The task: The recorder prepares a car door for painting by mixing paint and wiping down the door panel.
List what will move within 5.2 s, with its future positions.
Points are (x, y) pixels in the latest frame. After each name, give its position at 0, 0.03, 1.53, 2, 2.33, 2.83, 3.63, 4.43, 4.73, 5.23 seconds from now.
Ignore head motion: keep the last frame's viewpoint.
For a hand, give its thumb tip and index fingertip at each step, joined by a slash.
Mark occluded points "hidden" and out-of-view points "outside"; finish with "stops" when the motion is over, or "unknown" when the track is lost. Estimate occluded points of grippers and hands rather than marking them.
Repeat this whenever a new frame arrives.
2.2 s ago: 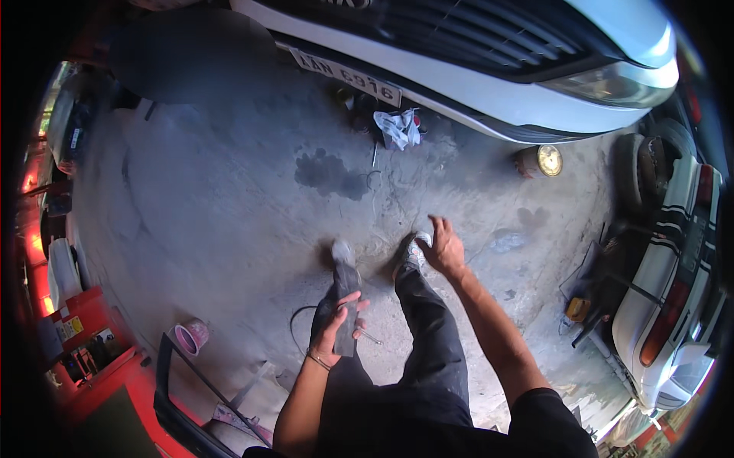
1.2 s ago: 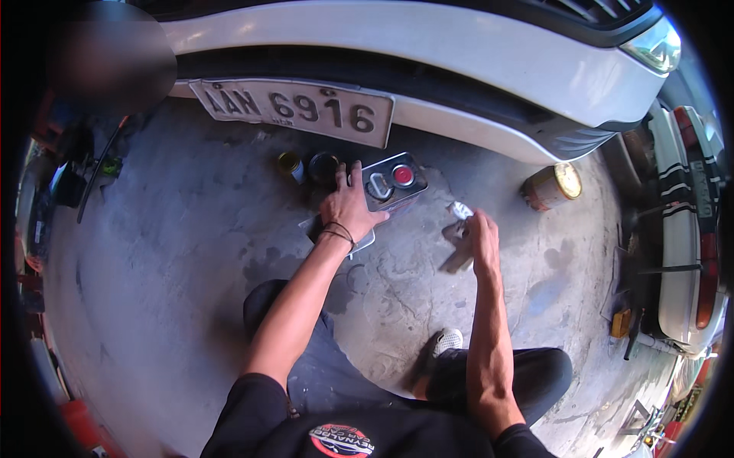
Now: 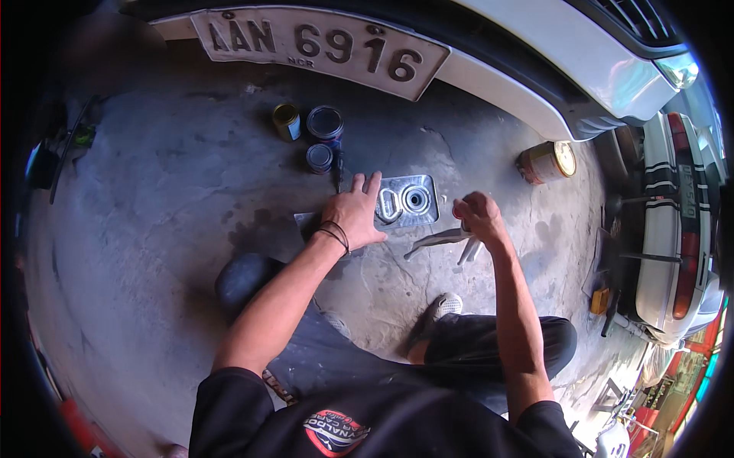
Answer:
white cloth rag: (461, 234) (465, 236) (456, 195) (484, 193) (494, 201) (505, 204) (507, 200) (468, 185) (472, 182) hidden
rectangular blue metal solvent can: (400, 202) (405, 202) (422, 201) (427, 203) (435, 204) (444, 205) (441, 201) (412, 202) (389, 213) (423, 245)
small red cap: (458, 212) (463, 215) (420, 254) (420, 254) (420, 254) (420, 254) (420, 254) (420, 254) (420, 254) hidden
flat gray putty scraper: (310, 226) (310, 226) (310, 226) (310, 226) (310, 226) (310, 226) (310, 226) (310, 226) (310, 226) (293, 373)
left hand: (378, 239)/(371, 175) (381, 239)/(374, 174) (415, 230)/(410, 170) (453, 227)/(453, 171) (471, 225)/(476, 173) (478, 227)/(488, 178) (482, 226)/(492, 178) (413, 230)/(399, 171) (377, 239)/(348, 185) outside/(350, 328)
right hand: (443, 208)/(450, 212) (450, 212)/(454, 218) (448, 207)/(453, 189) (483, 210)/(480, 185) (486, 216)/(483, 194) (484, 219)/(482, 197) (485, 218)/(485, 196) (450, 205)/(450, 181) (471, 200)/(458, 174) outside/(394, 456)

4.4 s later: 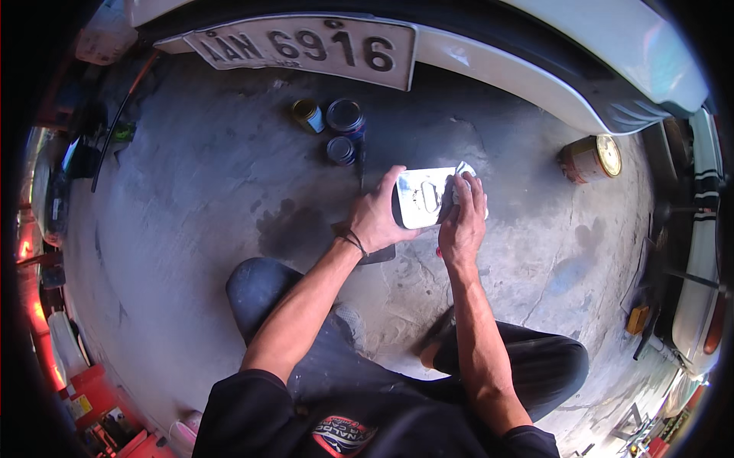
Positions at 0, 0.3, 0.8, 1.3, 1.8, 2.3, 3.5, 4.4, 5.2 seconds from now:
white cloth rag: (460, 185) (465, 196) (129, 363) hidden hidden outside hidden hidden hidden
rectangular blue metal solvent can: (427, 198) (403, 208) (428, 253) stops
flat gray putty scraper: (376, 252) (376, 252) (298, 424) hidden hidden hidden outside outside outside
left hand: (418, 230)/(402, 166) (380, 236)/(353, 180) (134, 402)/(199, 330) unknown
right hand: (461, 205)/(461, 178) (478, 200)/(467, 171) outside/(150, 411) unknown

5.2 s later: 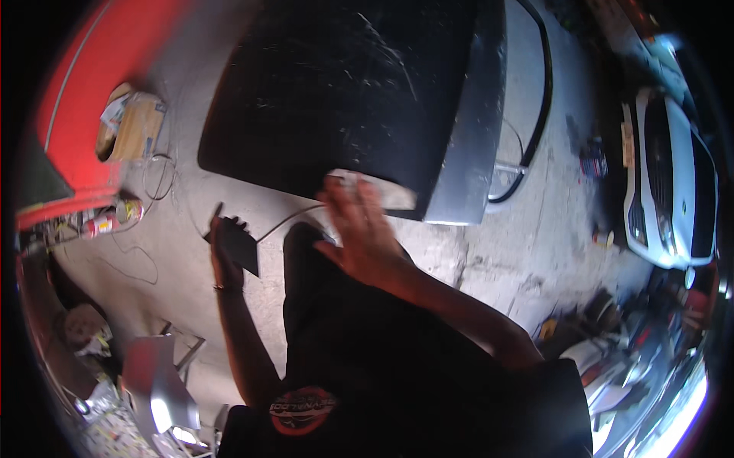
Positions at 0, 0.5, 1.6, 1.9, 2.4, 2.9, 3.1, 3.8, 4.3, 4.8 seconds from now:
white cloth rag: (378, 190) (385, 197) (415, 189) (390, 182) (433, 186) (469, 188) (494, 136) (509, 106) (477, 98) (363, 52)
flat gray putty scraper: (237, 246) (210, 194) (197, 178) (193, 178) (198, 179) (199, 182) (202, 189) (195, 192) hidden hidden
left hand: (216, 220)/(224, 205) (203, 153)/(220, 155) (205, 149)/(212, 161) (202, 146)/(214, 155) (204, 148)/(215, 152) (193, 147)/(203, 147) (205, 151)/(214, 152) (201, 152)/(210, 160) (204, 148)/(216, 156) (191, 151)/(201, 154)
right hand: (326, 245)/(333, 195) (316, 205)/(353, 171) (356, 175)/(407, 179) (337, 169)/(390, 171) (377, 157)/(426, 161) (433, 118)/(473, 131) (455, 83)/(488, 100) (483, 60)/(508, 77) (417, 89)/(453, 78) (303, 58)/(333, 43)

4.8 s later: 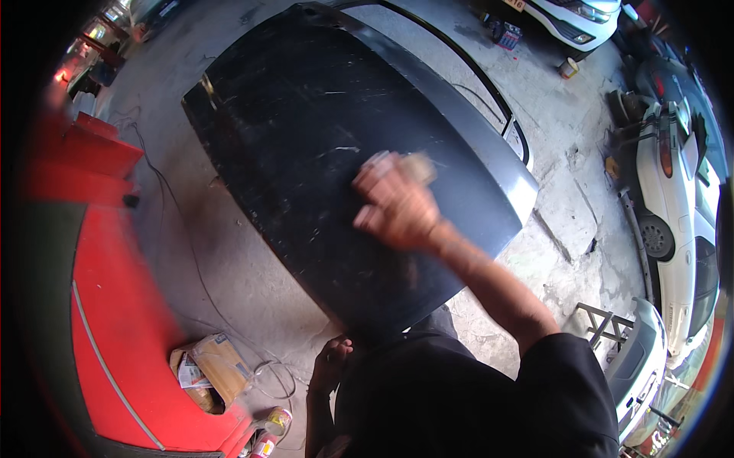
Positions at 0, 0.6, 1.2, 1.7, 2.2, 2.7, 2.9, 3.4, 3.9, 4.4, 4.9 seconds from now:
white cloth rag: (407, 167) (495, 227) (518, 231) (468, 268) (505, 237) (427, 201) (408, 245) (242, 110) (291, 269) (262, 237) (355, 315)
flat gray putty scraper: hidden hidden hidden hidden hidden (171, 225) (171, 190) (180, 116) stops
left hand: (342, 345)/(347, 338) (282, 377)/(288, 375) (239, 330)/(247, 330) (208, 295)/(217, 298) (213, 289)/(212, 295) (174, 193)/(179, 201) (171, 117)/(177, 114) (191, 88)/(196, 85) stops
right hand: (373, 212)/(374, 180) (439, 234)/(451, 208) (478, 243)/(505, 226) (426, 263)/(471, 265) (469, 229)/(509, 238) (374, 159)/(421, 157) (382, 208)/(417, 204) (201, 112)/(225, 96) (285, 216)/(314, 229) (230, 220)/(244, 206) (335, 247)/(374, 271)

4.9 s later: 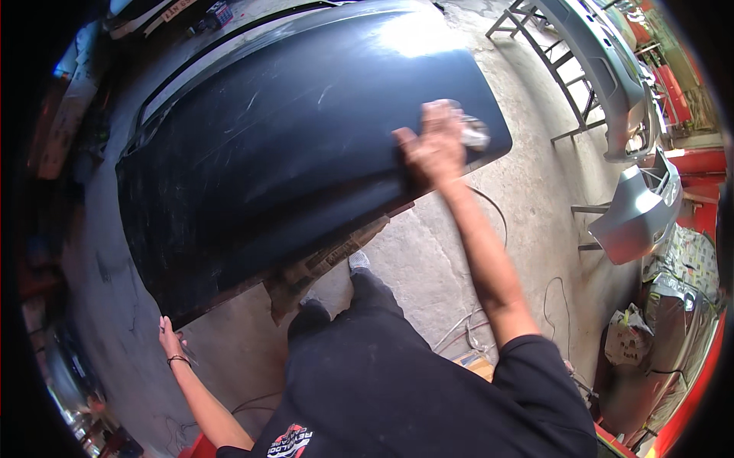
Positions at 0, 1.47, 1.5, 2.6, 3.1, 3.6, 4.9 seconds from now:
white cloth rag: (468, 129) (268, 260) (253, 267) (151, 249) (156, 218) (161, 158) (153, 191)
flat gray putty scraper: (183, 347) (174, 340) (174, 340) (195, 335) (174, 321) (164, 311) (172, 299)
left hand: (165, 314)/(163, 315) (165, 325)/(177, 309) (165, 325)/(177, 308) (182, 323)/(194, 306) (166, 307)/(182, 290) (161, 303)/(177, 287) (168, 308)/(183, 290)
right hand: (398, 135)/(430, 105) (254, 285)/(258, 259) (239, 295)/(240, 269) (167, 286)/(153, 272) (162, 259)/(150, 233) (155, 191)/(155, 167) (147, 219)/(150, 191)

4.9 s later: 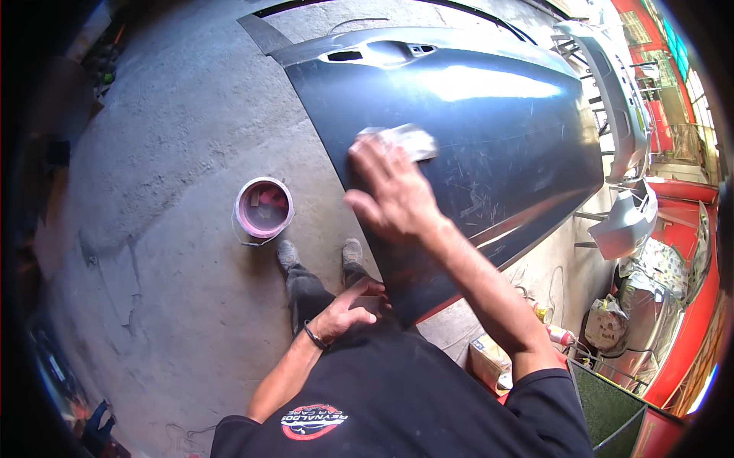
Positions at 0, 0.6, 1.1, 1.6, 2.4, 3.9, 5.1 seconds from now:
white cloth rag: (404, 143) (414, 175) (439, 209) (451, 192) (398, 180) (437, 93) (323, 87)
flat gray putty scraper: (367, 307) (319, 202) hidden hidden hidden (244, 153) (250, 65)
left hand: (370, 322)/(385, 292) (364, 214)/(342, 166) (415, 188)/(409, 185) (384, 158)/(376, 143) (271, 268)/(266, 261) (253, 107)/(265, 120) (260, 35)/(267, 43)
right hand: (361, 182)/(375, 139) (469, 162)/(425, 138) (475, 204)/(444, 179) (536, 193)/(514, 175) (403, 202)/(415, 171) (394, 115)/(435, 89) (287, 122)/(316, 89)

